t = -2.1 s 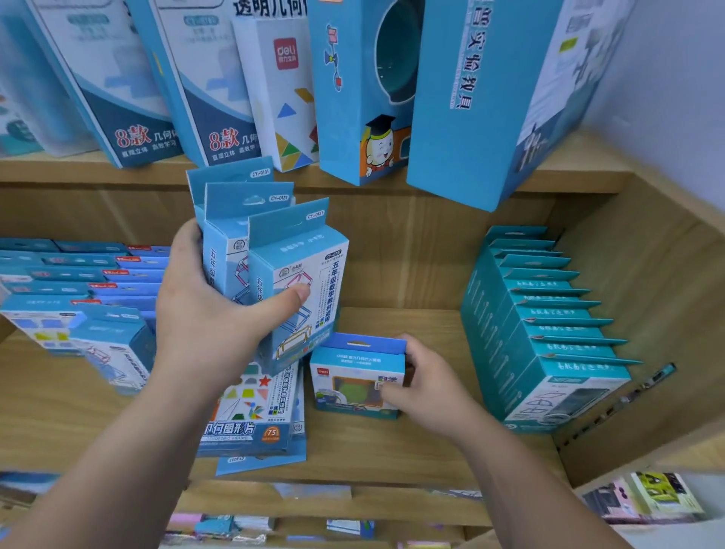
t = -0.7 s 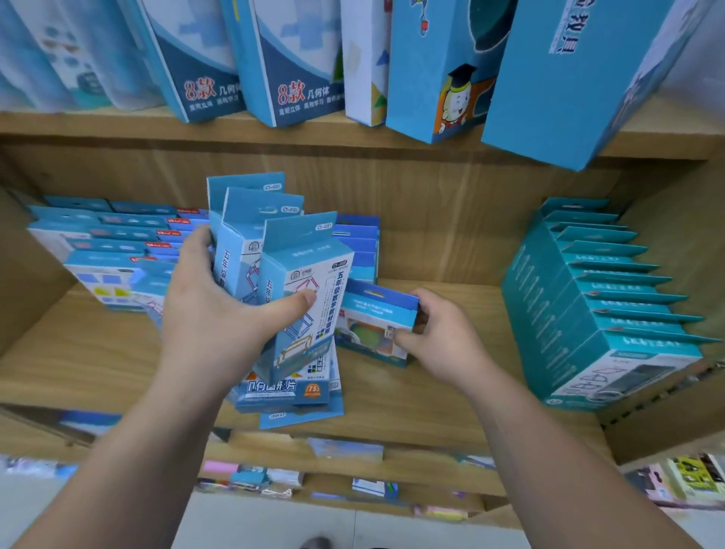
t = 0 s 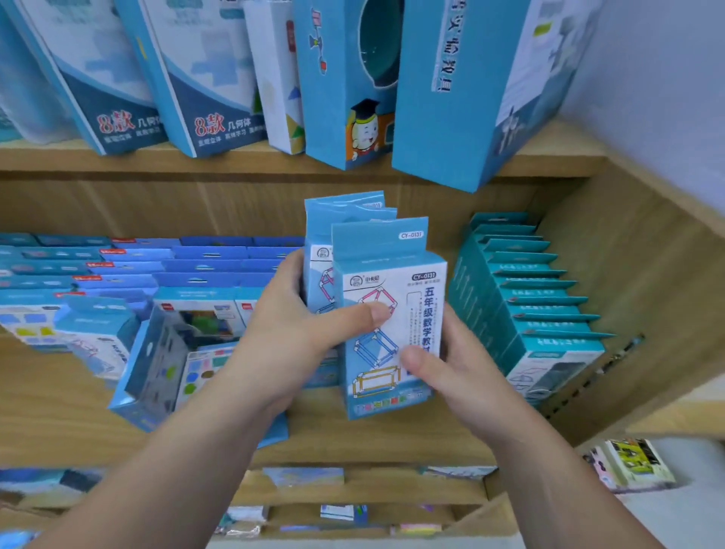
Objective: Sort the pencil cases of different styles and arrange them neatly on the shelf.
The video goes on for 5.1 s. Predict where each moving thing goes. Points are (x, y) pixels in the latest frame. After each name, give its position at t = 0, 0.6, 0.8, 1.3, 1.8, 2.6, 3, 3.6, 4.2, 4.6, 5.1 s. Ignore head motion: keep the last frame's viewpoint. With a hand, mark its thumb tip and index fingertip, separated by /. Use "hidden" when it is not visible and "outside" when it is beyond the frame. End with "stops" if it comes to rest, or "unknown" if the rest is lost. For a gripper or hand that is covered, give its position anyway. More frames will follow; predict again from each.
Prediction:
bunch of three light-blue boxes with stick-frame drawings: (376, 306) (425, 310) (427, 309) (427, 299) (440, 293) (443, 283) stops
teal and white box with purple tab and green circle picture: (326, 331) (323, 315) (323, 315) (323, 315) (323, 315) (323, 315) (323, 315) (323, 315) (280, 324) (240, 316) (294, 320)
blue box with colorful shapes: (149, 369) (149, 369) (149, 369) (149, 369) (149, 369) (149, 369) (149, 369) (149, 369) (149, 369) (135, 353) (63, 357)
left hand: (387, 332)/(350, 272) (429, 330)/(424, 281) (429, 328)/(432, 291) (427, 327)/(415, 282) (439, 315)/(420, 268) (426, 295)/(417, 270) (427, 291)/(416, 271) (304, 323)/(310, 317) (81, 328)/(54, 304) (173, 392)/(165, 344) (77, 346)/(43, 289)
right hand: (391, 344)/(397, 293) (426, 344)/(442, 306) (424, 343)/(442, 308) (426, 344)/(467, 310) (427, 371)/(437, 326) (419, 359)/(442, 307) (425, 358)/(445, 311) (344, 343)/(363, 301) (315, 331)/(318, 311) (280, 326)/(286, 301) (326, 326)/(330, 307)

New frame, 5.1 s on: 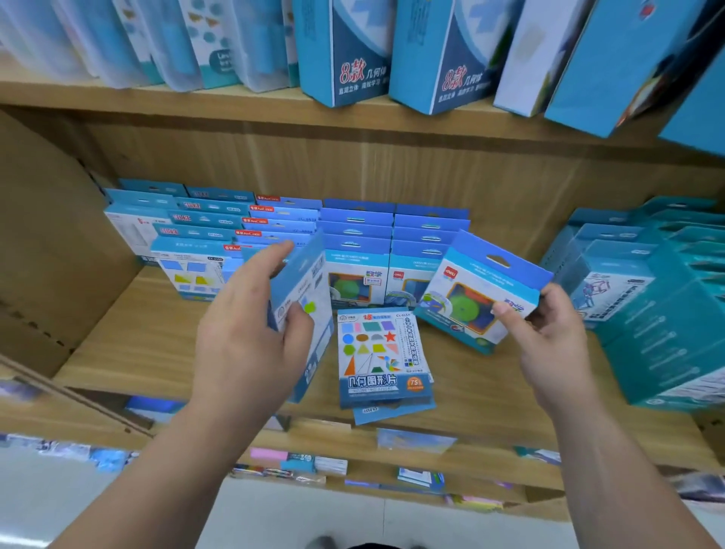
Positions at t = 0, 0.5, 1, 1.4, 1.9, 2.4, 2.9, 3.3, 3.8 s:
teal and white box with purple tab and green circle picture: (481, 294) (450, 307) (478, 316) (478, 316) (478, 316) (478, 316) (478, 316) (471, 308) (512, 317)
blue box with colorful shapes: (304, 311) (362, 291) (489, 280) (608, 252) (526, 289) (517, 266) (502, 248) stops
left hand: (298, 301)/(281, 244) (361, 286)/(342, 222) (522, 242)/(538, 193) (582, 223)/(589, 176) (537, 278)/(528, 247) (526, 250)/(523, 225) (484, 275)/(476, 258) (464, 304)/(469, 270) (465, 326)/(425, 291)
right hand: (497, 304)/(510, 284) (465, 317)/(472, 298) (455, 381)/(490, 264) (620, 308)/(642, 273) (548, 319)/(559, 281) (521, 326)/(499, 284) (500, 305)/(491, 267) (472, 332)/(472, 311) (530, 330)/(530, 311)

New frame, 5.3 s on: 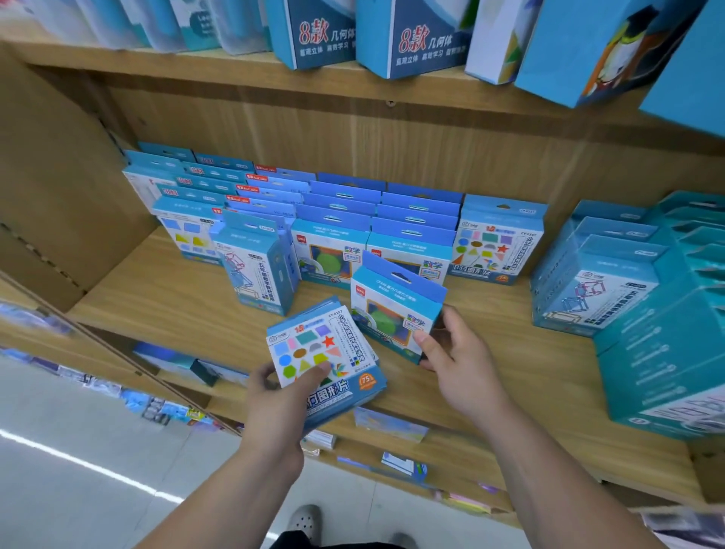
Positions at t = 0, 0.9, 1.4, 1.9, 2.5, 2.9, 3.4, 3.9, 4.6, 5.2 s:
teal and white box with purple tab and green circle picture: (395, 308) (332, 265) (321, 259) stops
blue box with colorful shapes: (324, 362) (227, 360) (334, 338) (452, 346) (429, 327) (467, 328) (502, 284) (497, 257) (500, 223) (500, 223)
blue box with colorful shapes: (308, 314) (288, 361) (395, 331) (518, 355) (515, 339) (547, 377) (559, 381) (555, 368) (515, 313) (494, 275)
left hand: (331, 366)/(291, 358) (223, 380)/(226, 343) (339, 367)/(308, 315) (440, 365)/(416, 330) (414, 347)/(405, 313) (442, 328)/(440, 286) (495, 265)/(476, 232) (480, 238)/(474, 200) (479, 315)/(484, 283) (458, 292)/(458, 273)
right hand: (415, 331)/(415, 314) (356, 275)/(368, 288) (395, 296)/(375, 311) (535, 347)/(525, 341) (551, 327)/(556, 311) (577, 352)/(585, 319) (570, 382)/(584, 325) (560, 383)/(583, 307) (514, 327)/(568, 265) (466, 346)/(480, 295)

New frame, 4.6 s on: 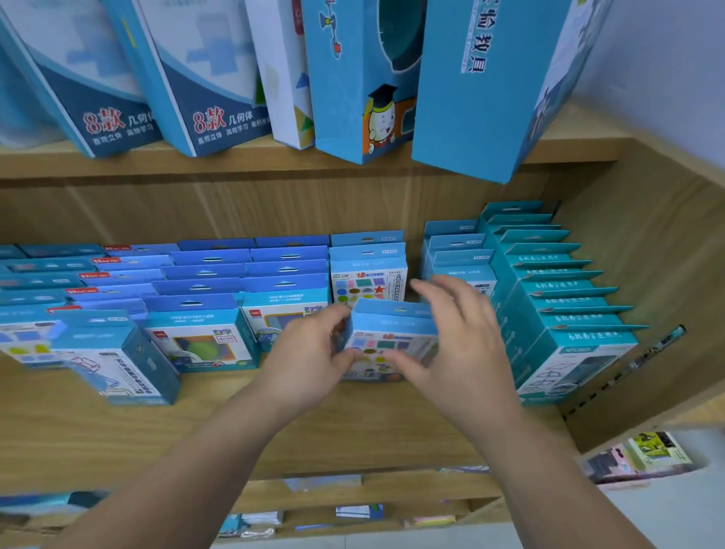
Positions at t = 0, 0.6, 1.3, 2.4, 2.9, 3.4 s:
blue box with colorful shapes: (389, 338) (370, 304) (367, 295) stops
single light-blue box with stick-frame drawing: (116, 359) (116, 359) (116, 359) (256, 369) (419, 335) (465, 314)
left hand: (360, 348)/(358, 317) (340, 330)/(336, 312) (256, 352)/(263, 335) (210, 391)/(218, 366) (395, 352)/(388, 339) (446, 329)/(429, 300)
right hand: (387, 353)/(415, 286) (362, 378)/(365, 325) (328, 357)/(335, 341) (241, 400)/(274, 365) (426, 359)/(443, 328) (450, 383)/(458, 337)

